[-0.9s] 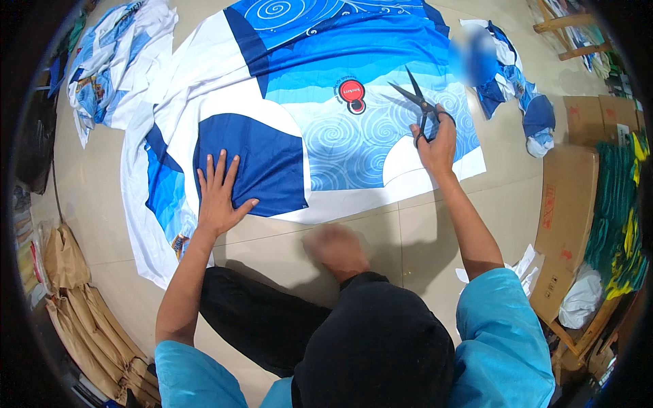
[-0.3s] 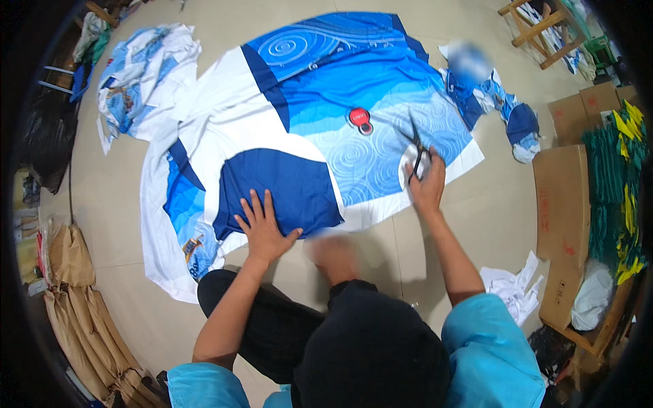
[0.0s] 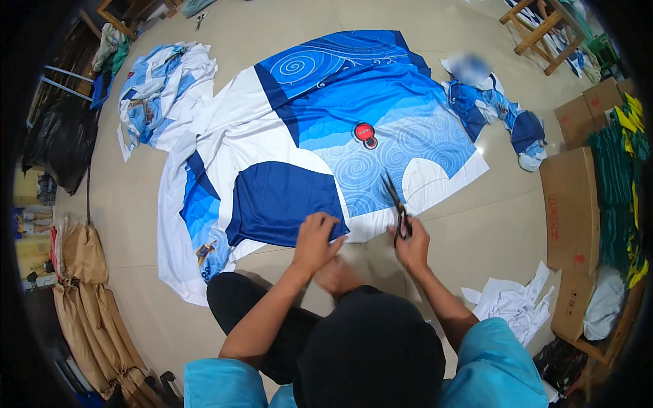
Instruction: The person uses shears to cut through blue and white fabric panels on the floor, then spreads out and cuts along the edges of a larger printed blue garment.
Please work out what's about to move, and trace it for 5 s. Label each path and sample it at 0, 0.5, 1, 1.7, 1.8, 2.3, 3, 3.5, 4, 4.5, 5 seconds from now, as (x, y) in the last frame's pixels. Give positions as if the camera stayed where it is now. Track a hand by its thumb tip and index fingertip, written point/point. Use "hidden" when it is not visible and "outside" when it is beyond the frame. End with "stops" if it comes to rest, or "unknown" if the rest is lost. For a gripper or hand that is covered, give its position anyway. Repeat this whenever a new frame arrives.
black tailor's shears: (399, 207) (391, 272) (383, 280) (368, 273) (367, 271) (369, 271) (369, 269) (366, 262) stops
left hand: (342, 240)/(337, 222) (350, 244)/(349, 241) stops
right hand: (391, 228)/(404, 224) (389, 296)/(401, 302) (381, 300)/(387, 305) (362, 290)/(367, 298) (362, 289)/(367, 297) (365, 291)/(372, 298) (364, 289)/(373, 298) (361, 279)/(369, 291) (360, 278)/(369, 289) (361, 280)/(373, 292) (362, 284)/(372, 295)

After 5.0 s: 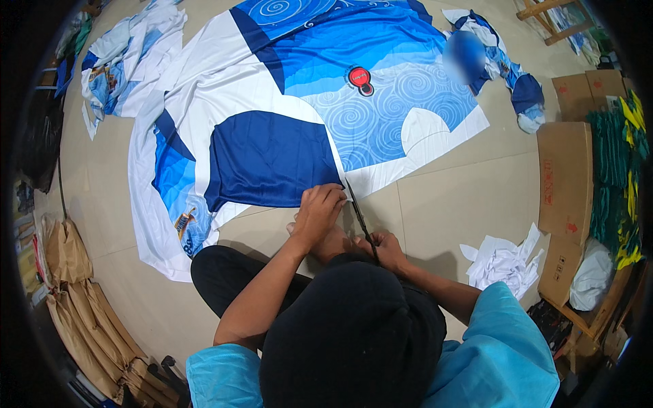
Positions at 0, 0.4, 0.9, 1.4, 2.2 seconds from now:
right hand: (357, 241)/(367, 252) (354, 235)/(366, 248) (351, 232)/(360, 244) (347, 229)/(356, 243) (347, 225)/(353, 237)

